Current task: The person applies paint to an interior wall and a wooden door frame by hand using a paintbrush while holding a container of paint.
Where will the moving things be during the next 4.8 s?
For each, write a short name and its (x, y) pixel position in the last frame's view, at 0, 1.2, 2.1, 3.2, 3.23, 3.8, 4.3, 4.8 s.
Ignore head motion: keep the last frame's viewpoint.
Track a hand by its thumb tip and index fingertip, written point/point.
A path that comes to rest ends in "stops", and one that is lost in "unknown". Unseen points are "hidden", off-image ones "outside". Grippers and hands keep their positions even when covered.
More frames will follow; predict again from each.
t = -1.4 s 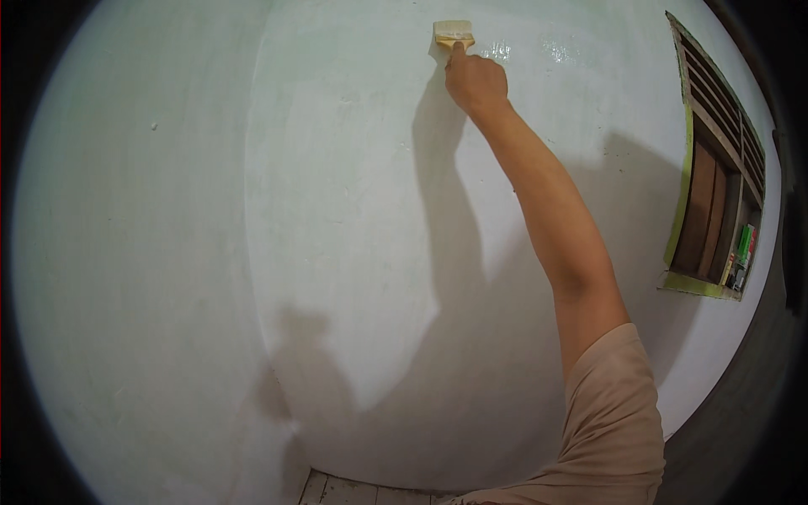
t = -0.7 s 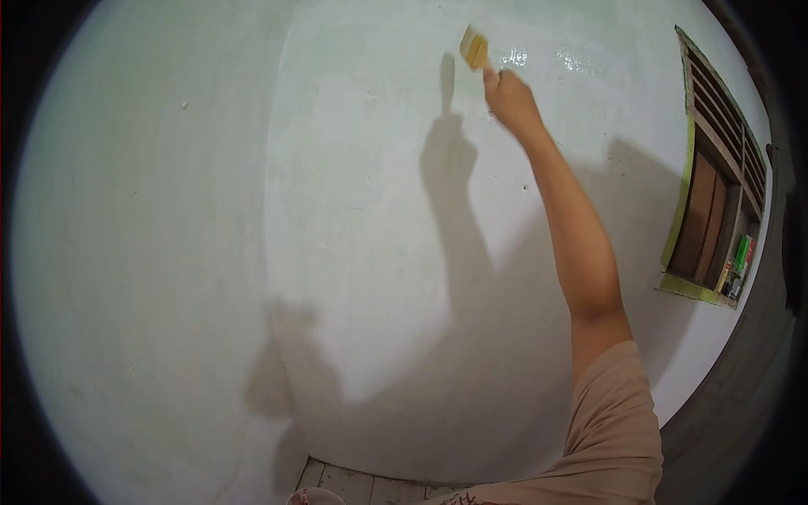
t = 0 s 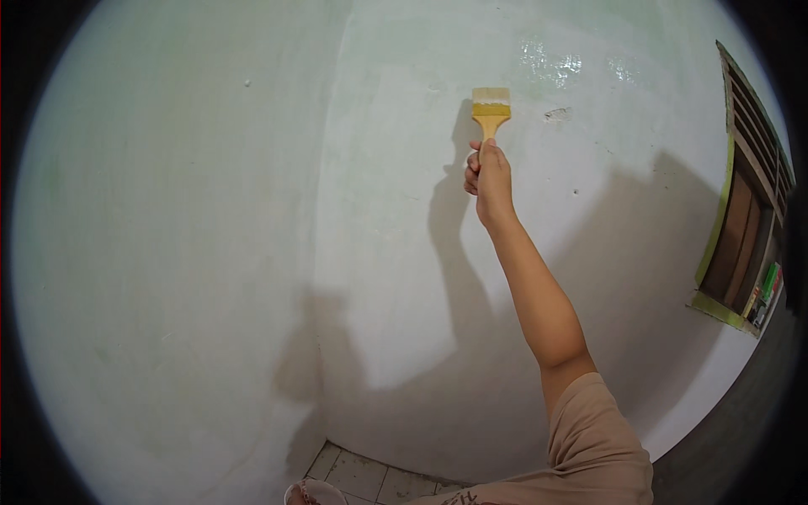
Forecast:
wooden paintbrush with red tip: (490, 122) (383, 58) (320, 453) (318, 445) (318, 446) (307, 485) hidden hidden
small paint bucket with red handle: (317, 494) outside outside (317, 488) (318, 490) (307, 502) outside outside
left hand: (293, 484)/(306, 497) outside outside (278, 502)/(298, 490) (277, 504)/(297, 492) outside/(293, 495) outside/(293, 500) outside
right hand: (489, 138)/(470, 146) (369, 69)/(361, 78) (330, 448)/(336, 450) (330, 439)/(323, 436) (330, 440)/(322, 437) (314, 479)/(301, 477) (286, 504)/outside outside

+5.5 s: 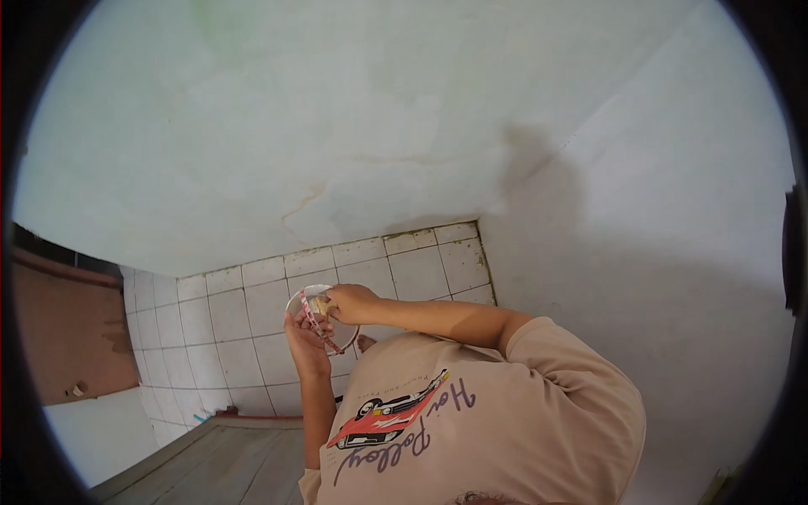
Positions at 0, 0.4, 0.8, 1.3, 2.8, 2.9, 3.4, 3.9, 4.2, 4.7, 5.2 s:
wooden paintbrush with red tip: (322, 306) (347, 298) (365, 300) (431, 256) (512, 144) (515, 152) (525, 52) (363, 306) (354, 302) (341, 295) (413, 287)
small paint bucket with red handle: (322, 319) (334, 311) (339, 313) (342, 309) (343, 313) (340, 313) (333, 319) (330, 312) (334, 317) (330, 315) (336, 308)
left hand: (284, 314)/(311, 309) (283, 299)/(312, 300) (288, 289)/(320, 294) (282, 288)/(316, 291) (283, 298)/(308, 301) (286, 298)/(311, 300) (291, 301)/(314, 301) (267, 289)/(322, 286) (267, 282)/(323, 281) (263, 289)/(313, 283) (260, 282)/(306, 280)
right hand: (334, 310)/(332, 302) (355, 300)/(353, 292) (379, 307)/(373, 296) (453, 281)/(445, 262) (511, 161)/(507, 161) (516, 159)/(513, 161) (538, 92)/(525, 83) (388, 304)/(381, 296) (323, 296)/(324, 300) (355, 290)/(356, 286) (442, 302)/(430, 292)

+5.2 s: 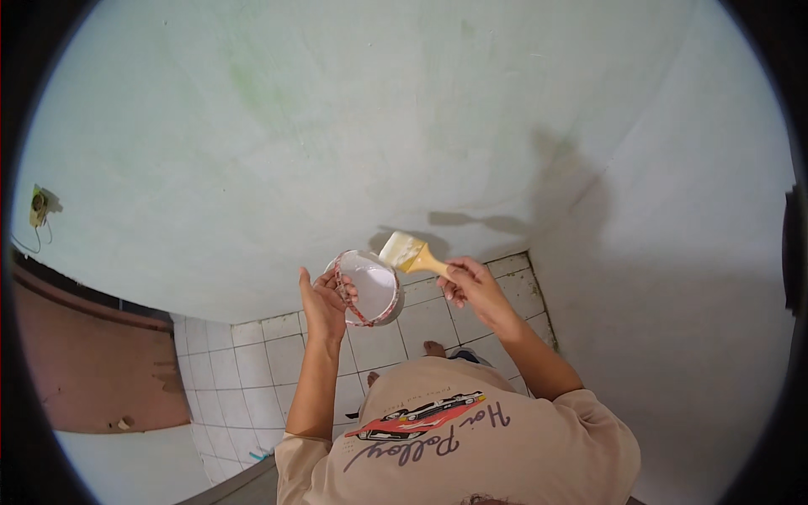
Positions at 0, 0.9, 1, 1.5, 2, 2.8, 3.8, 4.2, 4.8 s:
wooden paintbrush with red tip: (425, 260) (533, 56) (524, 100) (534, 6) outside (568, 20) (541, 144) (527, 120) (426, 258)
small paint bucket with red handle: (365, 289) (353, 308) (353, 303) (356, 304) (356, 305) (357, 308) (362, 304) (358, 306) (371, 280)
left hand: (301, 269)/(339, 269) (306, 284)/(332, 292) (309, 282)/(334, 289) (307, 284)/(331, 292) (309, 283)/(331, 293) (307, 285)/(328, 295) (306, 285)/(326, 294) (310, 281)/(329, 290) (318, 246)/(357, 261)
right hand: (451, 268)/(441, 264) (553, 47)/(537, 53) (541, 86)/(528, 94) (553, 3)/(538, 12) outside (586, 9)/(577, 22) (548, 148)/(545, 146) (540, 129)/(531, 123) (449, 269)/(437, 256)

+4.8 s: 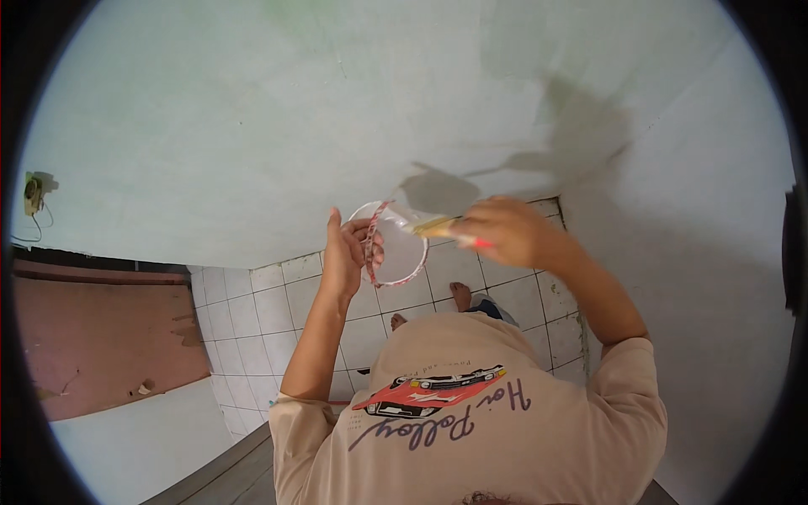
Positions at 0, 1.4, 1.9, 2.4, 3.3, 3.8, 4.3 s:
wooden paintbrush with red tip: (446, 230) (455, 240) (549, 116) (600, 72) (558, 86) outside (567, 39)
left hand: (333, 209)/(374, 222) (326, 205)/(374, 215) (331, 211)/(368, 220) (327, 224)/(358, 231) (330, 226)/(356, 233) (328, 231)/(354, 237) (329, 231)/(354, 240)
right hand: (469, 242)/(458, 228) (486, 249)/(478, 240) (566, 121)/(557, 118) (619, 74)/(609, 79) (571, 67)/(571, 85) outside/(612, 6) (584, 38)/(576, 52)

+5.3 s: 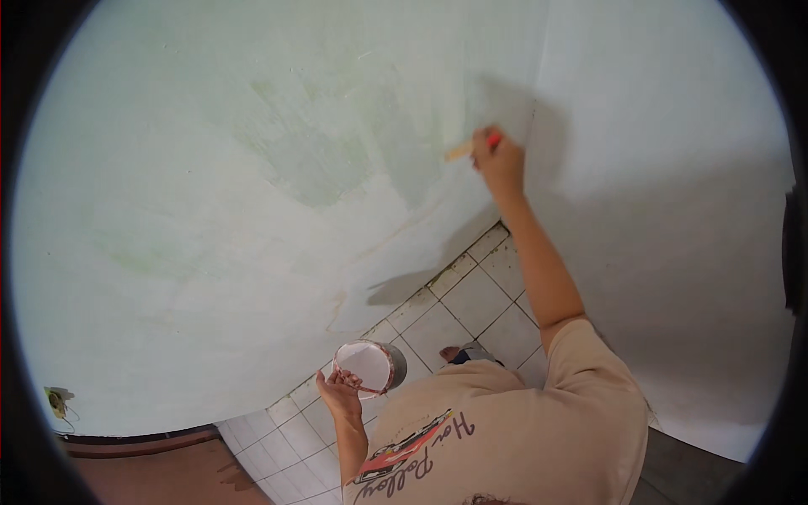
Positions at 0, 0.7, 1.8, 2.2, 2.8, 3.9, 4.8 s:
wooden paintbrush with red tip: (466, 149) (445, 160) (369, 360) hidden hidden (313, 275) (240, 188)
small paint bucket with red handle: (370, 369) (367, 370) (354, 368) (351, 381) (339, 399) (291, 382) (283, 419)
left hand: (317, 372)/(339, 370) (326, 379)/(345, 375) (315, 373)/(343, 360) (312, 373)/(340, 362) (304, 392)/(327, 378) (256, 387)/(276, 378) (250, 418)/(266, 411)
right hand: (476, 126)/(475, 142) (485, 154)/(477, 157) (380, 360)/(370, 352) (356, 374)/(354, 375) (346, 390)/(339, 388) (327, 278)/(326, 275) (246, 177)/(262, 192)

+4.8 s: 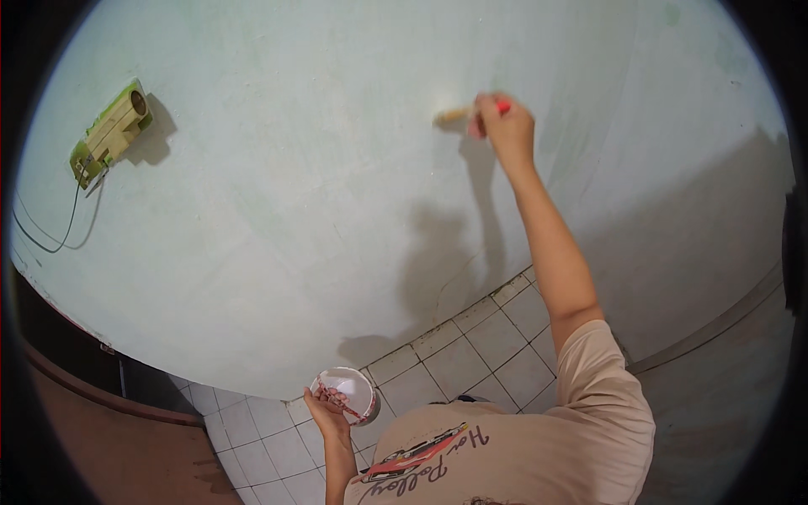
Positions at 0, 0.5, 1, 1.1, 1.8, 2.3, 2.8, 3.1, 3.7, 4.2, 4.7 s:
wooden paintbrush with red tip: (465, 112) (447, 134) (379, 209) (367, 170) (269, 228) (270, 257) (311, 410) (314, 404) (319, 393) (324, 384) (341, 286)
small paint bucket with red handle: (345, 396) (346, 403) (343, 414) (342, 415) (335, 418) (328, 423) (292, 415) (281, 408) (283, 401) (284, 393) (292, 404)
left hand: (303, 389)/(325, 385) (302, 395)/(322, 389) (307, 405)/(326, 401) (308, 406)/(327, 402) (306, 409)/(324, 405) (297, 409)/(317, 405) (259, 404)/(292, 398) (247, 396)/(282, 392) (253, 388)/(283, 385) (256, 372)/(283, 372) (257, 389)/(282, 386)
right hand: (483, 104)/(481, 123) (463, 119)/(462, 136) (395, 205)/(389, 194) (388, 177)/(382, 165) (281, 230)/(282, 217) (299, 285)/(284, 269) (319, 416)/(316, 406) (296, 406)/(297, 407) (307, 398)/(306, 390) (336, 382)/(333, 378) (358, 289)/(358, 283)

